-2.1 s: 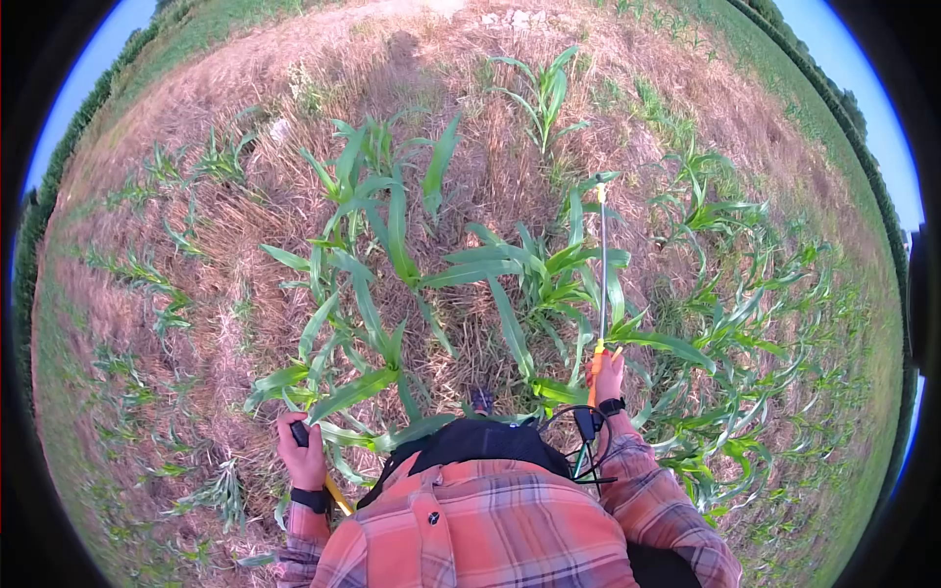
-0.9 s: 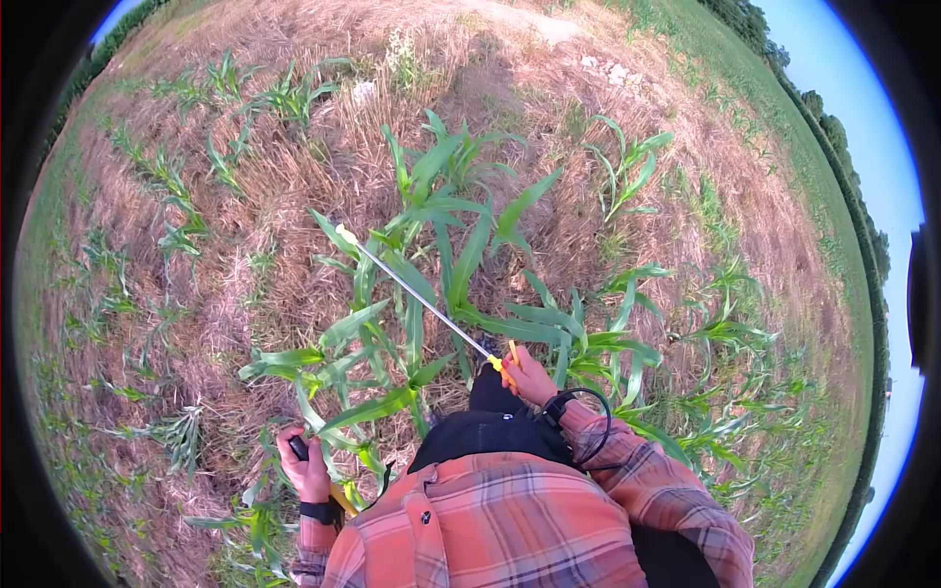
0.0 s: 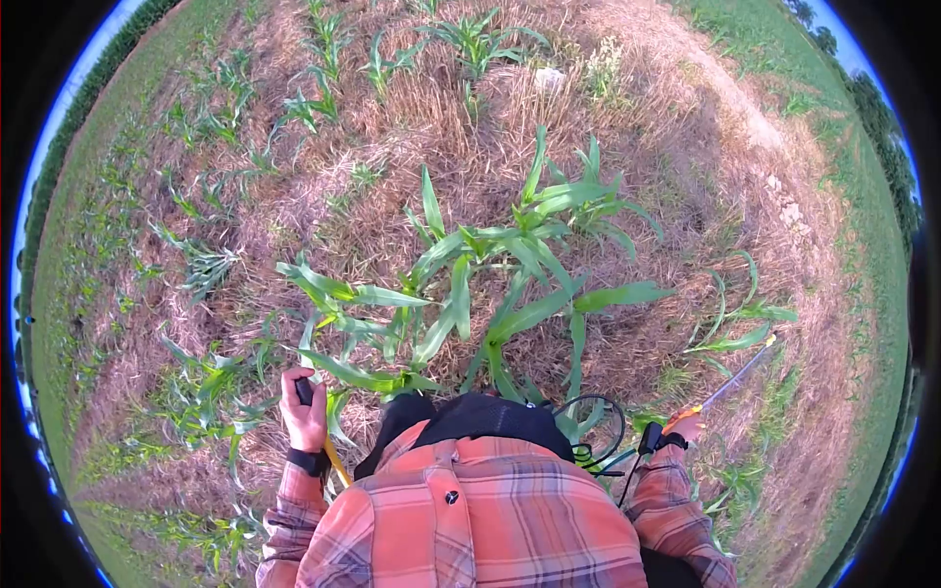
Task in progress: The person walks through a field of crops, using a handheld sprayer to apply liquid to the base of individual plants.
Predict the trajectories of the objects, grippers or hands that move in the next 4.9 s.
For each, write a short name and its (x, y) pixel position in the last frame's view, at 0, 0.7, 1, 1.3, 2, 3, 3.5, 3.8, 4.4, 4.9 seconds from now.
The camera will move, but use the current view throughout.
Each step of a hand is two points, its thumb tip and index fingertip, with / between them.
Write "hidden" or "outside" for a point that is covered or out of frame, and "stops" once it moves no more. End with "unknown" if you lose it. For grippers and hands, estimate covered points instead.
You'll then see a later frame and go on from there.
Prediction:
spray wand with orange grip and yellow nozzle: (718, 391) (365, 247) (277, 298) (313, 230) (472, 86) (258, 93) (343, 38) (417, 3) (399, 2) (267, 57)
yellow sprayer pump lever with black grip: (324, 438) (240, 459) (229, 455) (219, 428) (189, 229) (183, 131) (209, 80) (224, 56) (223, 62) (198, 81)
left hand: (320, 387)/(311, 376) (229, 426)/(220, 421) (219, 425)/(209, 420) (209, 400)/(202, 397) (193, 203)/(187, 199) (189, 116)/(185, 117) (214, 71)/(209, 71) (226, 54)/(222, 51) (222, 61)/(218, 60) (196, 83)/(191, 84)
right hand: (700, 410)/(687, 409) (406, 286)/(414, 290) (329, 315)/(337, 314) (351, 259)/(359, 260) (476, 114)/(476, 124) (291, 78)/(295, 80) (363, 40)/(366, 44) (423, 14)/(424, 19) (407, 10)/(408, 15) (298, 35)/(302, 36)

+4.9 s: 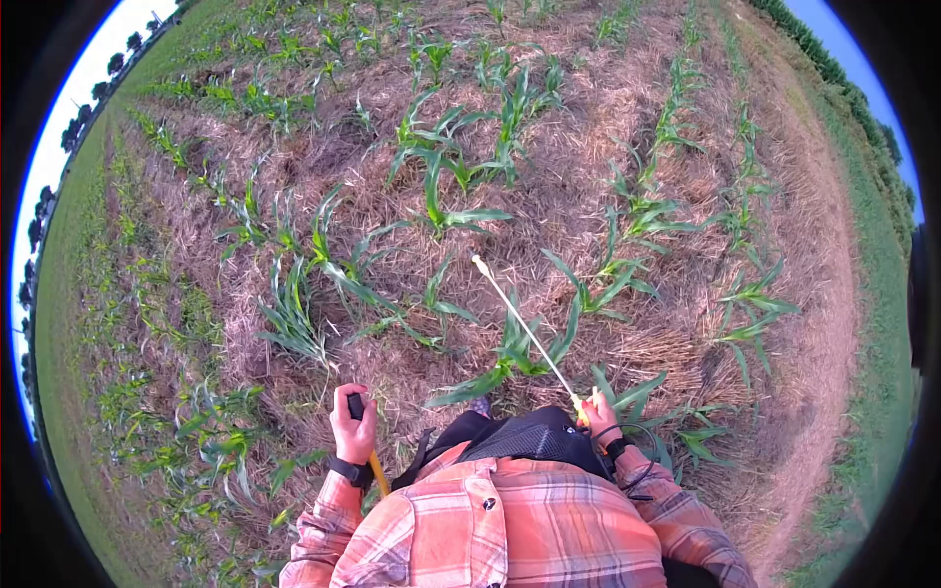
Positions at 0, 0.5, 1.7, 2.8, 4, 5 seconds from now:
spray wand with orange grip and yellow nozzle: (535, 341) (514, 249) (402, 179) (387, 82) (265, 113) (224, 110)
yellow sprayer pump lever with black grip: (369, 450) (398, 373) (346, 278) (255, 182) (206, 164) (178, 155)
left hand: (373, 403)/(363, 394) (388, 330)/(378, 324) (328, 256)/(318, 254) (248, 177)/(240, 176) (202, 162)/(197, 162) (176, 154)/(174, 154)
right hand: (585, 402)/(587, 404) (569, 292)/(573, 294) (458, 179)/(461, 179) (404, 89)/(408, 94) (288, 106)/(291, 107) (240, 99)/(243, 99)

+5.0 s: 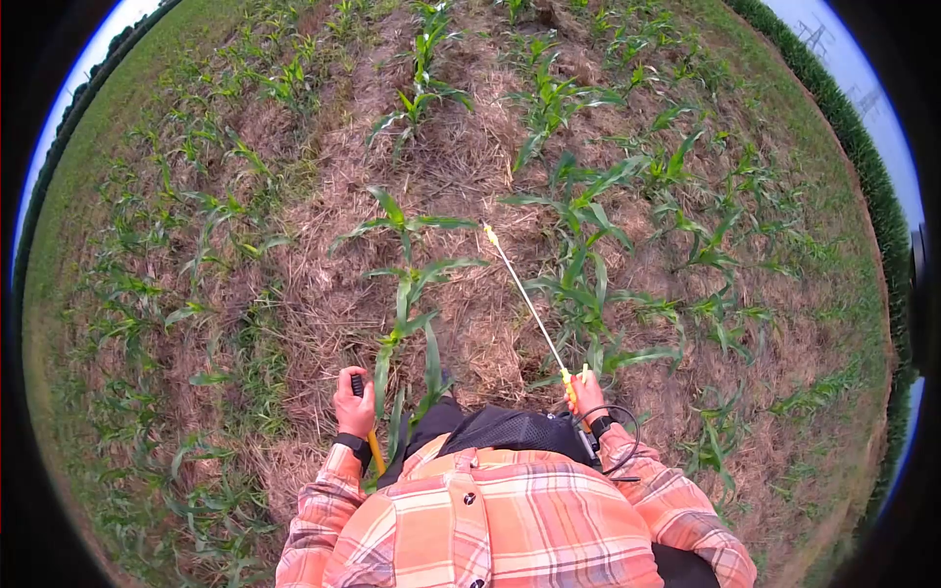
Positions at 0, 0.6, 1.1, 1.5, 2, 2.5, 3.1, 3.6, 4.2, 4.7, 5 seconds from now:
spray wand with orange grip and yellow nozzle: (537, 316) (465, 263) (607, 204) (642, 190) (517, 105) (446, 87) (564, 69) (548, 43) (461, 23) (522, 14) (556, 16)
yellow sprayer pump lever with black grip: (369, 429) (287, 364) (388, 206) (376, 144) (382, 110) (351, 62) (428, 32) (426, 20) (420, 10) outside outside
left hand: (369, 385)/(363, 376) (283, 321)/(273, 312) (394, 174)/(390, 163) (374, 123)/(371, 110) (390, 95)/(388, 89) (352, 56)/(349, 50) (432, 26)/(431, 22) (429, 15)/(428, 12) (423, 7)/(421, 4) outside outside
right hand: (574, 376)/(577, 380) (518, 313)/(523, 317) (614, 243)/(611, 250) (639, 223)/(636, 231) (541, 135)/(543, 141) (486, 104)/(490, 109) (571, 85)/(571, 90) (554, 56)/(554, 60) (491, 30)/(493, 33) (537, 24)/(538, 28) (562, 25)/(561, 28)

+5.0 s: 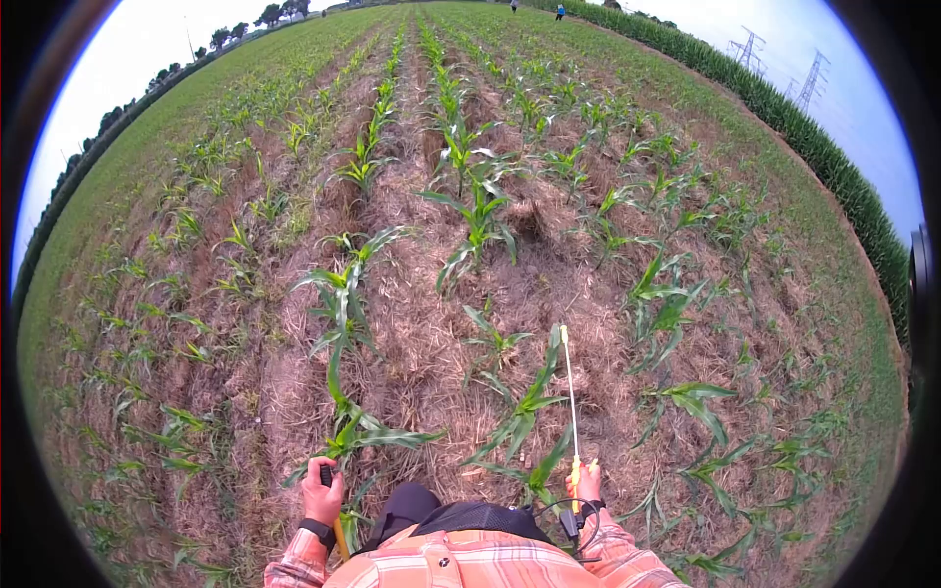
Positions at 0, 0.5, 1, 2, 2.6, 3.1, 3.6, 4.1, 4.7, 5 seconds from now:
spray wand with orange grip and yellow nozzle: (572, 412) (498, 348) (365, 308) (493, 214) (425, 195) (366, 188) (410, 164) (456, 147) (394, 141) (369, 140)
yellow sprayer pump lever with black grip: (335, 516) (301, 424) (283, 379) (333, 229) (314, 198) (309, 186) (331, 147) (341, 138) (325, 130) (324, 131)
left hand: (337, 474)/(330, 467) (304, 387)/(296, 379) (284, 350)/(279, 342) (336, 216)/(333, 209) (316, 189)/(313, 184) (310, 178)/(307, 174) (333, 141)/(331, 136) (343, 132)/(341, 129) (326, 125)/(324, 123) (325, 126)/(323, 124)
right hand: (584, 463)/(581, 467) (524, 385)/(526, 390) (420, 326)/(426, 333) (507, 235)/(509, 240) (449, 207)/(452, 212) (402, 192)/(405, 196) (431, 176)/(434, 180) (464, 159)/(462, 163) (413, 146)/(416, 148) (396, 139)/(399, 142)

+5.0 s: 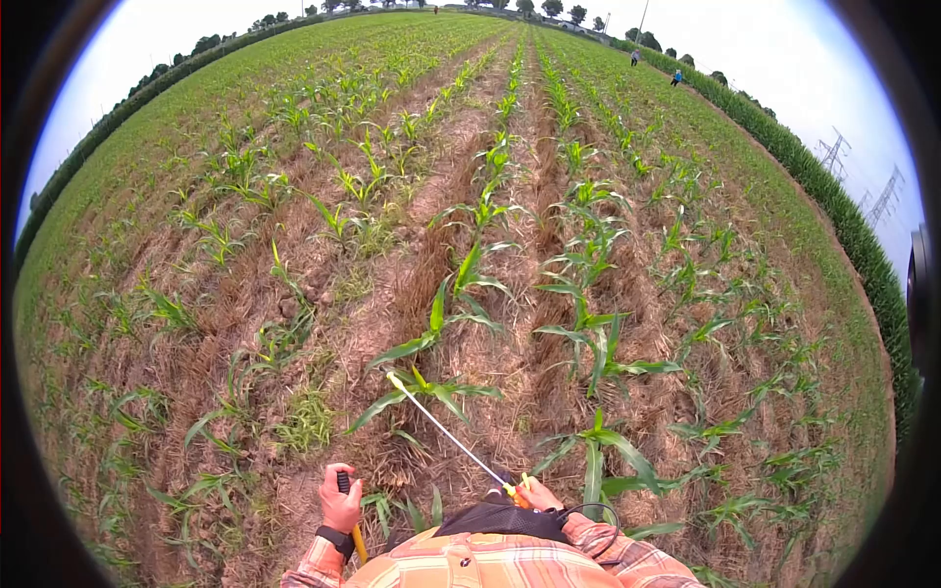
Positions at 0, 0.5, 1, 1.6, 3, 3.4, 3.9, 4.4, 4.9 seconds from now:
spray wand with orange grip and yellow nozzle: (457, 442) (543, 393) (636, 365) (539, 293) (614, 241) (553, 203) (505, 190) (554, 181) (618, 186)
yellow sprayer pump lever with black grip: (354, 525) (403, 444) (454, 375) (434, 293) (487, 203) (468, 178) (471, 169) (507, 145) (529, 130)
left hand: (358, 482)/(350, 474) (408, 406)/(403, 395) (459, 344)/(457, 332) (438, 272)/(435, 263) (488, 193)/(485, 186) (472, 172)/(468, 167) (474, 163)/(471, 159) (509, 141)/(508, 136) (531, 127)/(530, 122)
right hand: (516, 485)/(520, 487) (571, 437)/(572, 442) (637, 401)/(633, 407) (567, 330)/(568, 336) (620, 262)/(618, 268) (571, 223)/(572, 228) (541, 206)/(542, 211) (573, 200)/(574, 205) (621, 199)/(619, 203)

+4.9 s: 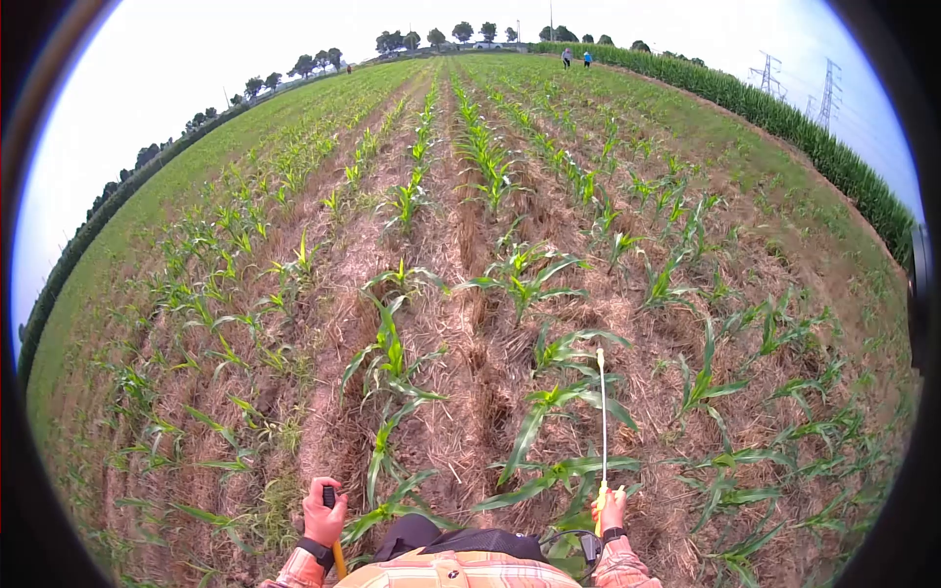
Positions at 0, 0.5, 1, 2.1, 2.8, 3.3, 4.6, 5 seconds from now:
spray wand with orange grip and yellow nozzle: (604, 441) (574, 419) (428, 381) (493, 312) (508, 276) (402, 270) (503, 209) (451, 192)
yellow sprayer pump lever with black grip: (335, 538) (345, 476) (311, 405) (330, 319) (341, 280) (332, 260) (375, 189) (366, 177)
left hand: (343, 498)/(336, 489) (361, 440)/(354, 430) (325, 378)/(320, 370) (338, 301)/(334, 292) (349, 266)/(346, 258) (339, 250)/(335, 244) (380, 184)/(378, 179) (370, 174)/(368, 171)
right hand: (611, 488)/(607, 492) (585, 472)/(586, 477) (470, 420)/(478, 423) (515, 344)/(519, 349) (521, 303)/(522, 310) (436, 280)/(440, 285) (507, 220)/(507, 226) (464, 200)/(466, 203)

